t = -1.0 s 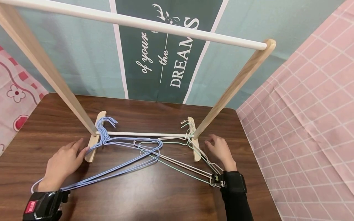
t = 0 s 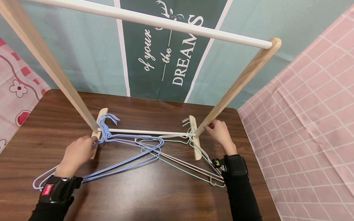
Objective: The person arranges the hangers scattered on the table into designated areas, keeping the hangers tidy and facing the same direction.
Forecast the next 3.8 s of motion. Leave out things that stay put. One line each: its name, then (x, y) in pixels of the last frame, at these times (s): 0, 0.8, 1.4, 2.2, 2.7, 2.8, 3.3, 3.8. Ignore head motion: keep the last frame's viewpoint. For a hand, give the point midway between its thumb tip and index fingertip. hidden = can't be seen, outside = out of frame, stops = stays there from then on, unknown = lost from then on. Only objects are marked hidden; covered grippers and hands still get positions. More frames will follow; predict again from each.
blue wire hanger: (103, 152) (104, 151) (99, 152) (100, 147) (104, 141) (105, 141) (111, 136) (118, 132)
left hand: (97, 148) (99, 146) (95, 144) (95, 137) (94, 133) (96, 134) (105, 134) (119, 130)

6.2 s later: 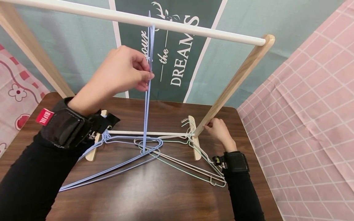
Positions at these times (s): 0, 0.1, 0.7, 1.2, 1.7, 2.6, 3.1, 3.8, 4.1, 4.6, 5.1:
blue wire hanger: (148, 88) (149, 87) (150, 84) (149, 87) (145, 91) (138, 94) (137, 97) (148, 89) stops
left hand: (153, 75) (154, 74) (154, 68) (153, 70) (150, 71) (148, 72) (146, 73) (126, 90) (120, 101) (110, 124) (100, 141)

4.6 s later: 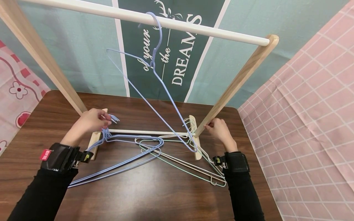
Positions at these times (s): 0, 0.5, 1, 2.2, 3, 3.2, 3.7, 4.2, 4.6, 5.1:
blue wire hanger: (105, 154) (105, 154) (105, 153) (104, 151) (99, 149) (98, 147) (98, 143) (100, 137) (104, 132) (105, 130)
left hand: (111, 122) (101, 139) (101, 147) (99, 146) (96, 142) (97, 139) (96, 134) (97, 129) (100, 127) (102, 123)

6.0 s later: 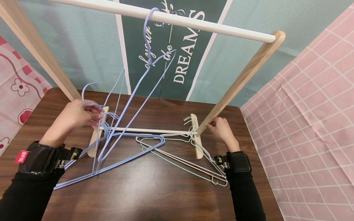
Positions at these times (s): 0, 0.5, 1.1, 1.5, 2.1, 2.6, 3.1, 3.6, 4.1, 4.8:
blue wire hanger: (107, 122) (107, 118) (106, 112) (109, 104) (116, 97) (117, 94) (119, 90) (124, 85) (128, 80) (138, 74)
left hand: (103, 114) (103, 112) (103, 105) (107, 98) (114, 91) (116, 89) (118, 85) (124, 79) (130, 74) (142, 67)

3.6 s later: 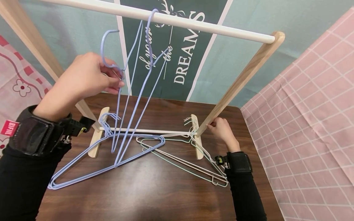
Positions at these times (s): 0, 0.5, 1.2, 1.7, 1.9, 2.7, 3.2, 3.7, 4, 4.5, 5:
blue wire hanger: (124, 85) (128, 80) (139, 74) (146, 76) (147, 76) (142, 81) (145, 89) (147, 85) stops
left hand: (124, 80) (130, 75) (142, 67) (151, 67) (151, 67) (147, 68) (146, 69) (146, 70) (142, 72) (127, 84) (117, 100)

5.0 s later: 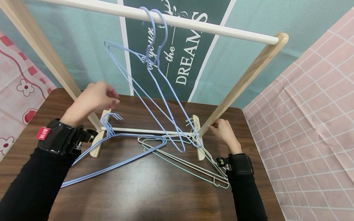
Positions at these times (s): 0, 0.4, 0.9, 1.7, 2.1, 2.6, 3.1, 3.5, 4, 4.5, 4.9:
blue wire hanger: (108, 153) (108, 153) (108, 153) (110, 151) (110, 151) (110, 151) (108, 151) (107, 150) (106, 151) (104, 148) (102, 145)
left hand: (120, 100) (112, 115) (106, 132) (106, 140) (107, 141) (106, 141) (107, 142) (107, 141) (105, 142) (102, 140) (98, 138)

